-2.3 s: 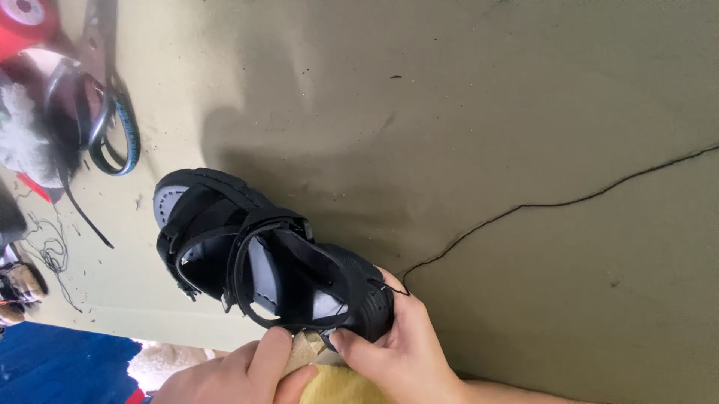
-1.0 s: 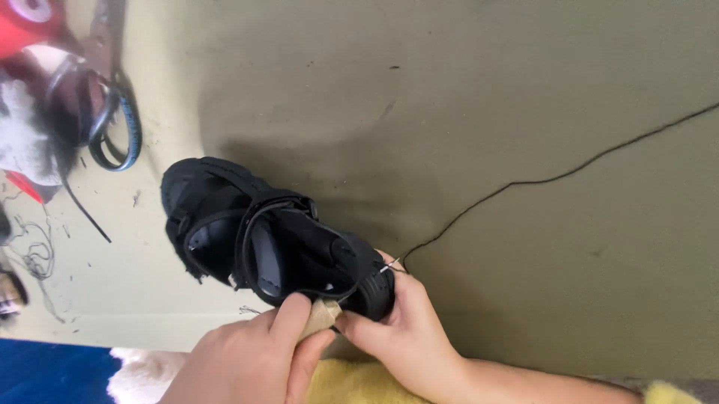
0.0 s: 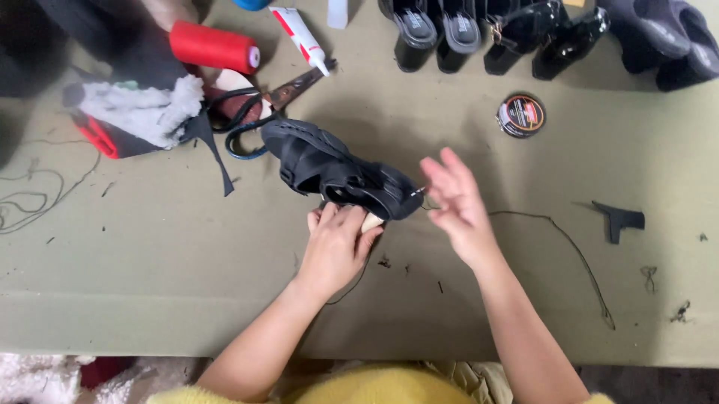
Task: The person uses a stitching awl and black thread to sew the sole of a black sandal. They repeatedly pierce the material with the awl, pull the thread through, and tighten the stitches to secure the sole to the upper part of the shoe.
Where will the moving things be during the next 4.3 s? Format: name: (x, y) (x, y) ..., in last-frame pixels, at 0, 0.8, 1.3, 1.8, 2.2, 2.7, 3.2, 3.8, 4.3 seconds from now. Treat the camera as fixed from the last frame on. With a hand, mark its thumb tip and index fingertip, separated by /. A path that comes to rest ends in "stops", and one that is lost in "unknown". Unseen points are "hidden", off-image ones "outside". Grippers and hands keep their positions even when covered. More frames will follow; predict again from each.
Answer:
black sewing thread: (528, 214) (528, 161) (523, 143) (475, 154) (463, 169) (465, 174) (457, 174) (442, 178) (434, 185)
right hand: (430, 211)/(442, 152) (555, 148)/(544, 162) (568, 135)/(548, 134) (507, 144)/(492, 144) (466, 168)/(455, 161) (470, 169)/(463, 160) (455, 179)/(455, 169) (444, 182)/(449, 175) (436, 192)/(439, 185)

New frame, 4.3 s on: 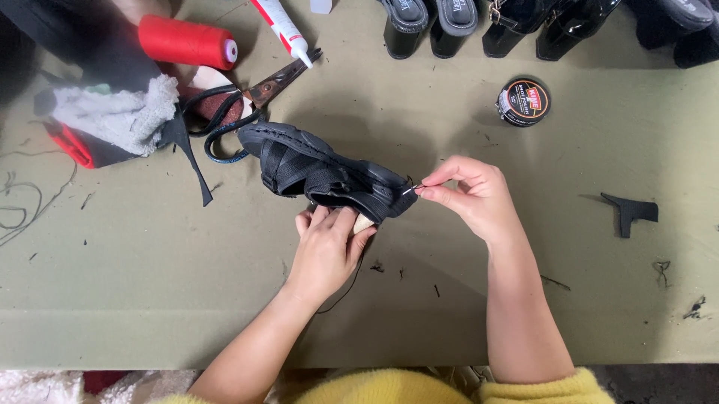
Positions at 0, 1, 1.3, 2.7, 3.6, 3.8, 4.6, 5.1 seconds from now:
black sandal: (326, 173) (325, 173) (325, 174) (332, 152) (334, 143) (331, 145) (327, 150) (322, 156)
wooden-handled stitching awl: (363, 222) (362, 223) (361, 223) (380, 190) (387, 177) (389, 183) (383, 193) (379, 202)
black sewing thread: (418, 185) (414, 185) (414, 184) (491, 236) (488, 234) stops
left hand: (373, 233)/(352, 231) (372, 234)/(353, 232) (372, 234)/(352, 232) (385, 197)/(383, 214) (387, 179)/(388, 204) (385, 178)/(393, 205) (387, 198)/(385, 215) (385, 208)/(377, 220)
right hand: (420, 194)/(423, 186) (416, 189)/(417, 184) (415, 186)/(415, 181) (396, 181)/(418, 153) (401, 164)/(420, 144) (401, 167)/(416, 146) (398, 174)/(412, 151) (391, 179)/(406, 155)

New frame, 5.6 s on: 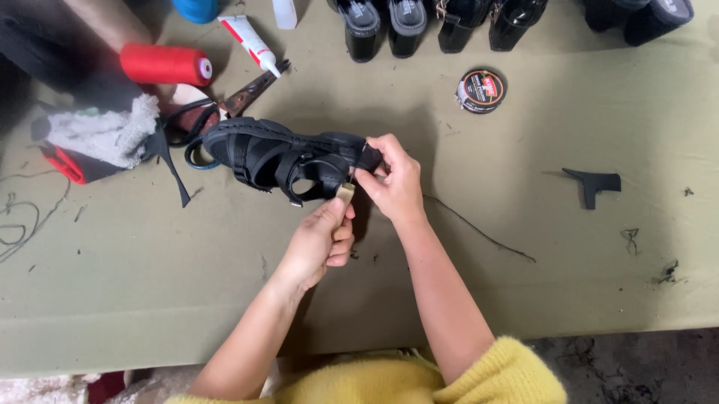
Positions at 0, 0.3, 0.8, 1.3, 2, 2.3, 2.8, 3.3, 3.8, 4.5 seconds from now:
wooden-handled stitching awl: (345, 194) (345, 194) (343, 194) (339, 193) (339, 196) (340, 199) (340, 202) (335, 202) (332, 204) (331, 209)
left hand: (337, 197)/(351, 213) (339, 199)/(351, 216) (334, 193)/(349, 210) (347, 204)/(332, 208) (342, 206)/(341, 214) (330, 202)/(346, 217) (331, 205)/(346, 220) (340, 213)/(337, 224) (340, 218)/(326, 221) (340, 221)/(324, 227)

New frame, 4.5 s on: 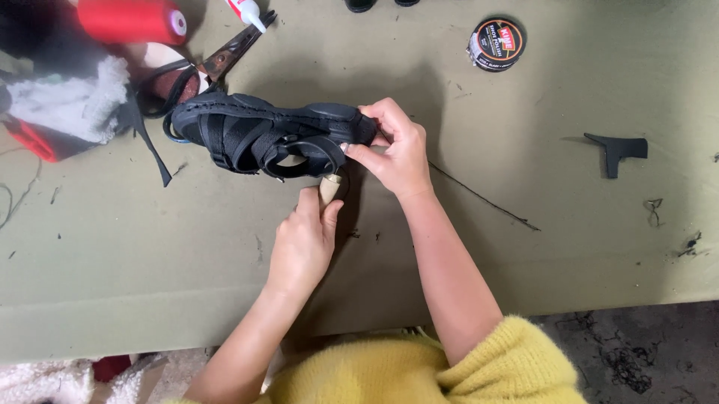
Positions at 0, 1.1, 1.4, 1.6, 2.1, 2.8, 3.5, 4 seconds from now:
black sandal: (274, 134) (274, 134) (275, 137) (274, 137) (274, 132) (284, 124) (293, 109) (290, 110)
wooden-handled stitching awl: (329, 187) (324, 192) (333, 198) (329, 197) (322, 204) (321, 227) (320, 220) (313, 209)
black sewing thread: (461, 184) (461, 184) (461, 186) (459, 184) (453, 182) (373, 103) (380, 106) (379, 110)
left hand: (340, 201)/(322, 207) (335, 208)/(315, 213) (320, 203)/(339, 217) (329, 206)/(334, 221) (319, 215)/(330, 228) (321, 240)/(332, 254) (322, 235)/(323, 245) (315, 222)/(317, 235)
right hand: (346, 147)/(359, 117) (346, 149)/(362, 118) (348, 149)/(363, 116) (347, 149)/(363, 116) (347, 142)/(364, 103) (352, 139)/(377, 91) (344, 136)/(359, 109) (342, 142)/(359, 112)

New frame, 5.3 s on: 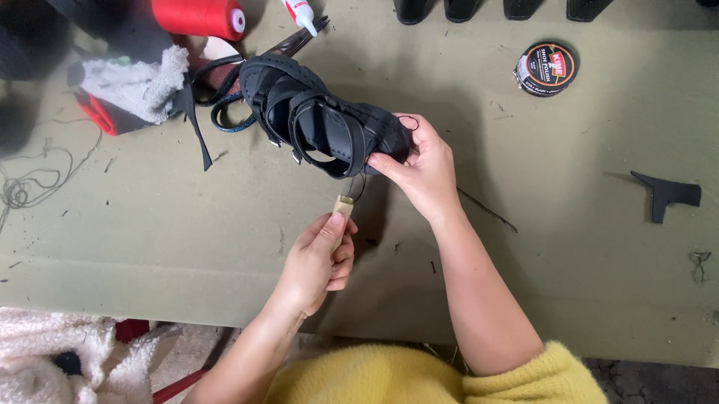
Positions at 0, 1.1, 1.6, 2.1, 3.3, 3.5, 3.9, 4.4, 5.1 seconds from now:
black sandal: (321, 114) (323, 118) (320, 120) (321, 120) (320, 127) (325, 145) (331, 145) (318, 142) (334, 140)
wooden-handled stitching awl: (343, 208) (346, 202) (344, 207) (341, 211) (127, 196) (245, 91) (308, 75) (299, 74) (314, 76)
black sewing thread: (409, 122) (412, 124) (410, 127) (410, 126) (411, 130) (410, 149) (473, 118) (440, 142) (413, 129)
left hand: (335, 213)/(354, 230) (348, 206)/(356, 221) (348, 214)/(351, 231) (345, 219)/(349, 235) (172, 198)/(176, 205) (273, 103)/(245, 96) (306, 87)/(292, 101) (295, 93)/(282, 101) (310, 97)/(294, 98)
right hand: (369, 159)/(388, 122) (374, 161)/(387, 123) (375, 166)/(389, 121) (376, 164)/(389, 118) (381, 170)/(382, 126) (374, 173)/(384, 127) (481, 118)/(490, 107) (376, 176)/(383, 132) (389, 142)/(394, 132)

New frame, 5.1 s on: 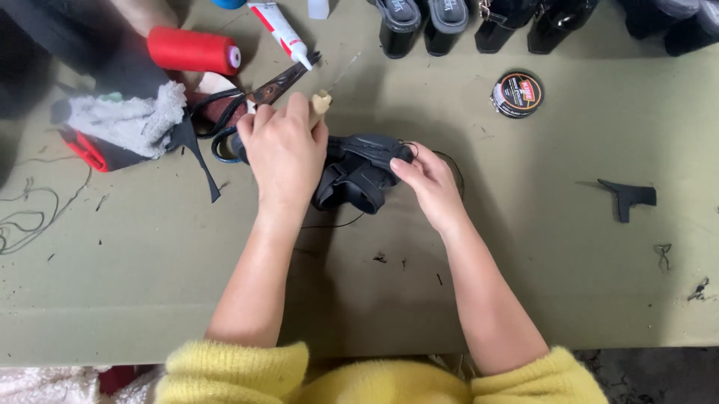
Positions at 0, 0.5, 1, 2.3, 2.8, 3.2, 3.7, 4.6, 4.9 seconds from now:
black sewing thread: (413, 149) (412, 142) (425, 146) (427, 166) (418, 164) (449, 147) (431, 141) (410, 134) (415, 142)
right hand: (390, 162)/(393, 152) (397, 152)/(401, 144) (420, 150)/(420, 160) (431, 153)/(424, 162) (420, 165)/(414, 168) (452, 144)/(448, 115) (417, 172)/(408, 164) (409, 159)/(398, 138) (402, 151)/(400, 144)

